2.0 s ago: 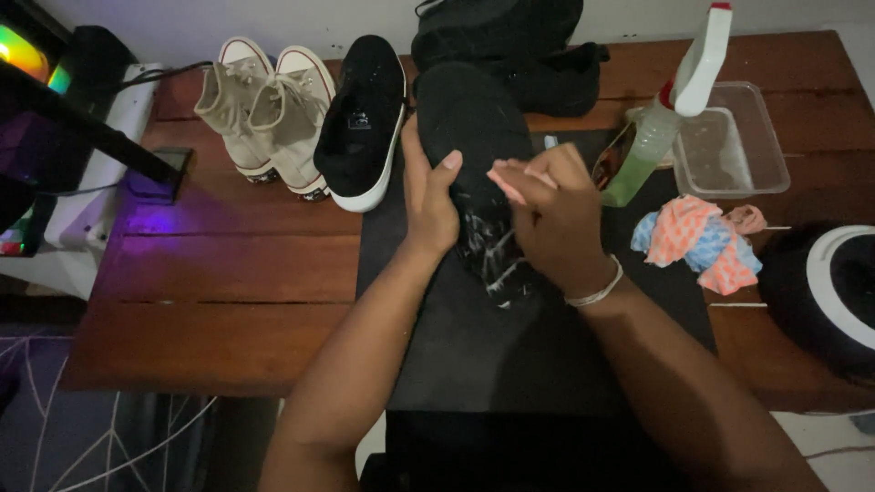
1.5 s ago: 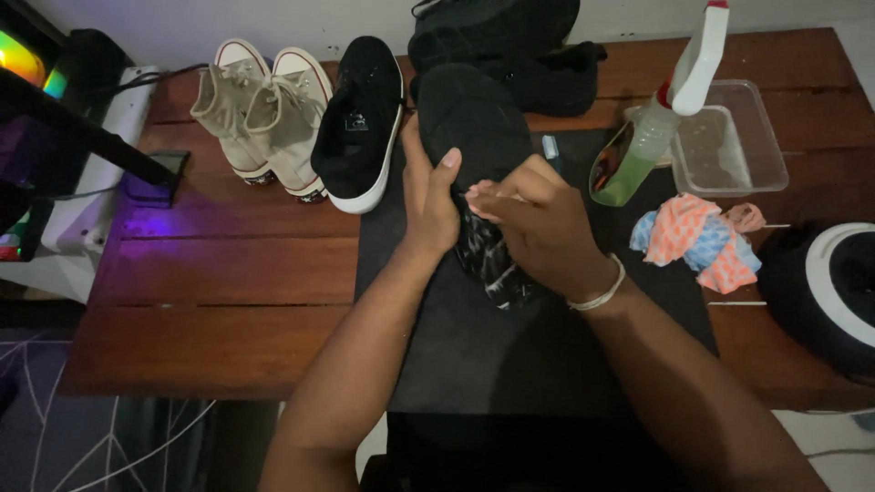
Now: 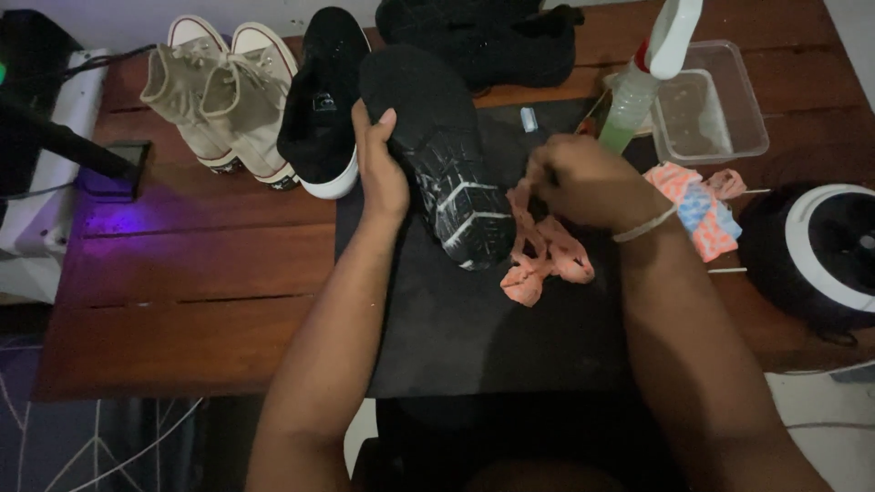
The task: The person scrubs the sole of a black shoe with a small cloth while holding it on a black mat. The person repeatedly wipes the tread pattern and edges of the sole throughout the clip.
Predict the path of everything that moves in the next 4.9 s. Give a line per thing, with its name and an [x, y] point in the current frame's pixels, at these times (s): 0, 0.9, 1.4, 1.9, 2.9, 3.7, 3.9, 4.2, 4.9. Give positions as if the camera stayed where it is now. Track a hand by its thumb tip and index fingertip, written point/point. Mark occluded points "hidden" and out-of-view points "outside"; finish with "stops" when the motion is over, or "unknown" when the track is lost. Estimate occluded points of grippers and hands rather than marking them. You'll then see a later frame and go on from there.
black shoe with treaded sole: [437, 156] [453, 156] [447, 173] [446, 175] [429, 162] [428, 174] [430, 168] [425, 163] [435, 163]
small peach-pink cloth: [543, 246] [516, 238] [528, 268] [528, 266] [529, 220] [535, 278] [534, 277] [535, 270] [542, 257]
left hand: [388, 108]/[374, 79] [427, 146]/[401, 83] [439, 118]/[439, 100] [437, 122]/[440, 109] [386, 117]/[422, 77] [407, 141]/[429, 109] [409, 125]/[459, 99] [405, 117]/[448, 102] [410, 113]/[442, 108]
right hand: [535, 178]/[537, 178] [486, 145]/[470, 121] [481, 142]/[466, 121] [461, 160]/[458, 156] [518, 122]/[511, 118] [456, 167]/[444, 165] [461, 174]/[444, 173] [457, 188]/[439, 196] [481, 157]/[467, 154]

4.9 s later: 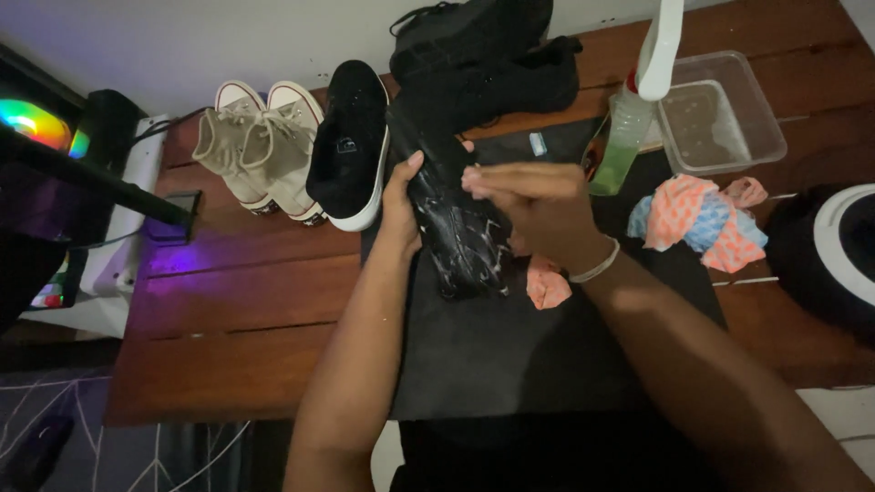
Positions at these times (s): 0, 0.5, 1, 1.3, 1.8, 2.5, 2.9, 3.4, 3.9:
black shoe with treaded sole: [446, 194] [444, 199] [446, 200] [444, 195] [444, 196] [433, 198] [421, 201] [422, 193] [412, 192]
small peach-pink cloth: [544, 277] [539, 277] [537, 287] [533, 290] [537, 284] [532, 280] [530, 264] [537, 288] [530, 274]
left hand: [419, 152]/[450, 144] [419, 146]/[451, 140] [428, 156]/[448, 141] [429, 155]/[443, 142] [426, 152]/[446, 138] [390, 184]/[432, 111] [367, 203]/[419, 117] [388, 183]/[387, 149] [364, 177]/[364, 160]
right hand: [480, 188]/[466, 187] [477, 229]/[478, 227] [462, 205]/[455, 208] [462, 205]/[451, 203] [471, 203]/[452, 209] [460, 232]/[458, 232] [472, 211]/[475, 212] [457, 211]/[459, 212] [470, 211]/[476, 215]

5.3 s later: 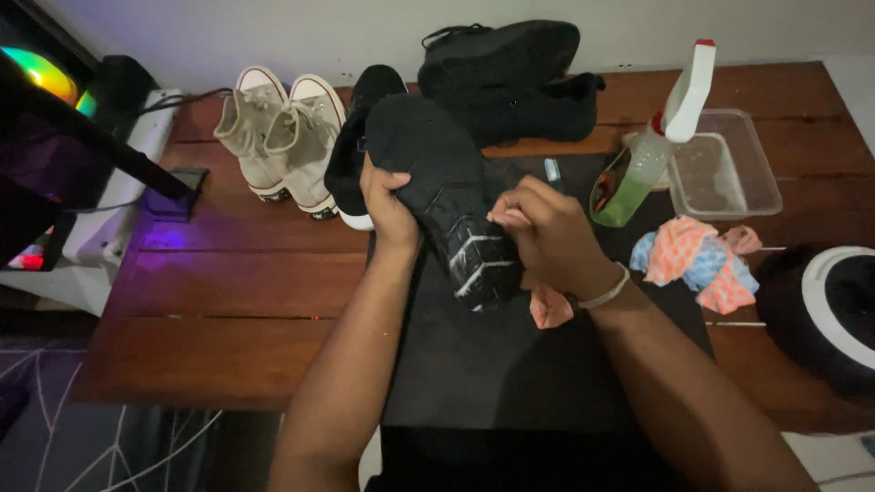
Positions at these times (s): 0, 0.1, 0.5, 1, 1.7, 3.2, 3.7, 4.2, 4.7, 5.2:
small peach-pink cloth: [545, 297] [547, 305] [548, 305] [550, 310] [544, 319] [568, 265] [547, 297] [474, 258] [548, 313] [547, 310]
left hand: [400, 179]/[401, 144] [399, 178]/[399, 139] [399, 175]/[396, 137] [404, 174]/[398, 132] [399, 179]/[397, 143] [403, 175]/[393, 138] [413, 177]/[405, 141] [406, 179]/[395, 140] [405, 181]/[395, 140] [419, 185]/[409, 145]
right hand: [495, 212]/[499, 217] [498, 217]/[502, 228] [497, 218]/[496, 229] [490, 220]/[486, 220] [469, 243]/[472, 244] [471, 252]/[474, 251] [498, 207]/[509, 212] [473, 253]/[475, 251] [482, 235]/[491, 235] [486, 220]/[491, 222]

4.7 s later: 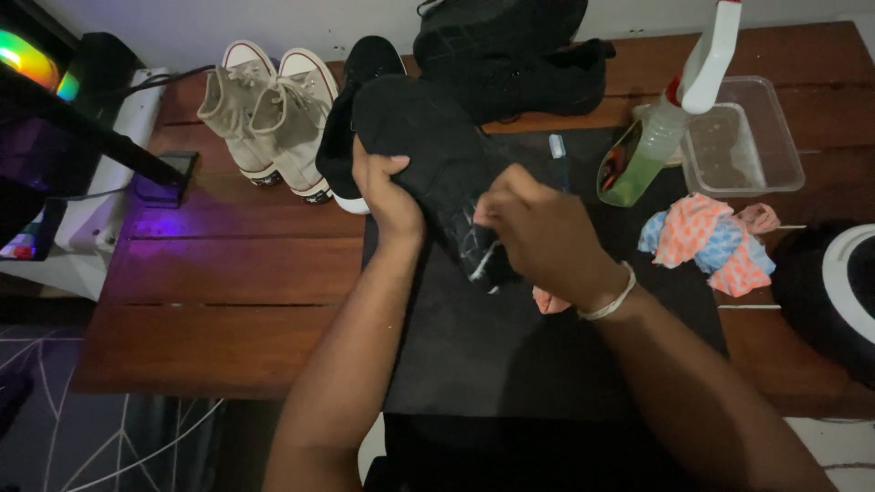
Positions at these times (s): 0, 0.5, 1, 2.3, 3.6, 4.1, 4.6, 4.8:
left hand: [395, 158]/[384, 113] [409, 162]/[397, 118] [400, 155]/[390, 113] [390, 155]/[401, 152] [404, 158]/[403, 117] [407, 159]/[403, 109] [406, 155]/[412, 125] [404, 155]/[408, 115]
right hand: [478, 215]/[488, 214] [481, 199]/[487, 200] [490, 210]/[498, 211] [468, 229]/[461, 235] [480, 220]/[478, 226] [483, 198]/[483, 200] [487, 205]/[486, 213] [492, 209]/[491, 216]

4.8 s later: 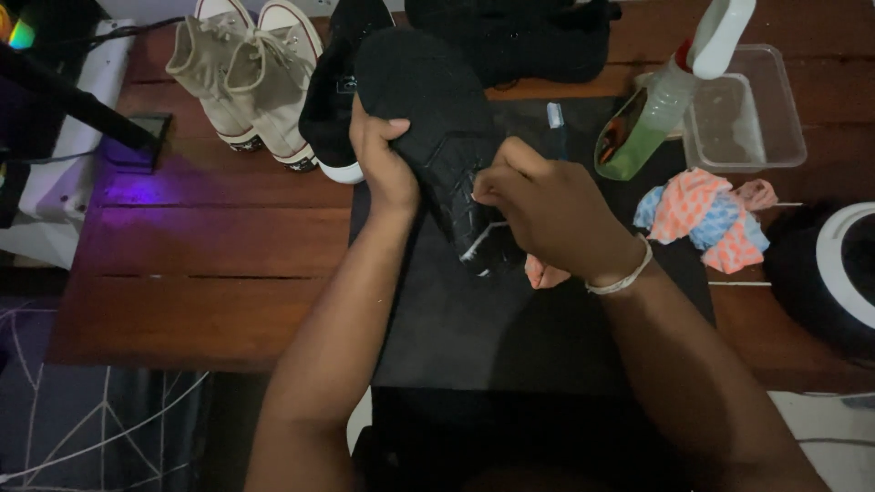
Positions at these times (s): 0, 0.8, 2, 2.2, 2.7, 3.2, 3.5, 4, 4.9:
small peach-pink cloth: [543, 269] [542, 265] [549, 271] [548, 275] [544, 275] [548, 262] [549, 248] [548, 264] [552, 275]
right hand: [490, 183]/[488, 190] [492, 172]/[471, 160] [491, 173]/[486, 191] [482, 187]/[485, 203] [472, 185]/[462, 185] [493, 170]/[493, 181] [513, 163]/[522, 174] [502, 166]/[486, 169] [481, 192]/[485, 200]

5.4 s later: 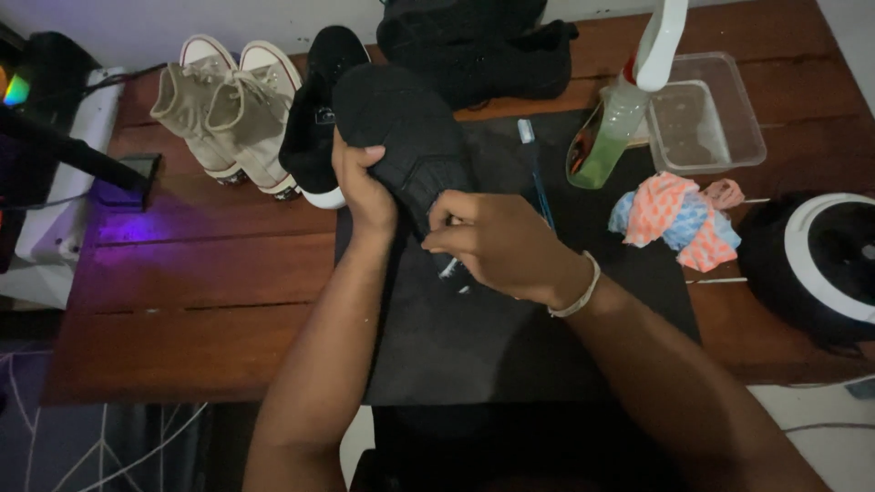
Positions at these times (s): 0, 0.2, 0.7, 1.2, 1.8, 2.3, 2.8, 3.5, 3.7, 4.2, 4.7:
small peach-pink cloth: [524, 269] [524, 264] [525, 253] [523, 270] [520, 264] [522, 276] [517, 289] [540, 220] [529, 227] [533, 234] [516, 263]
left hand: [374, 148]/[373, 108] [373, 148]/[368, 106] [370, 144]/[361, 100] [379, 144]/[374, 106] [366, 144]/[366, 117] [365, 136]/[365, 115] [362, 139]/[365, 126] [360, 140]/[361, 122] [361, 141]/[364, 127] [360, 140]/[363, 121] [365, 142]/[365, 115]
right hand: [430, 238]/[434, 247] [431, 238]/[441, 242] [497, 187]/[508, 199] [489, 200]/[497, 209] [516, 218]/[509, 224] [477, 214]/[475, 222] [451, 226]/[459, 237] [428, 258]/[442, 258] [417, 261]/[440, 267] [424, 274]/[423, 276] [473, 190]/[480, 192]

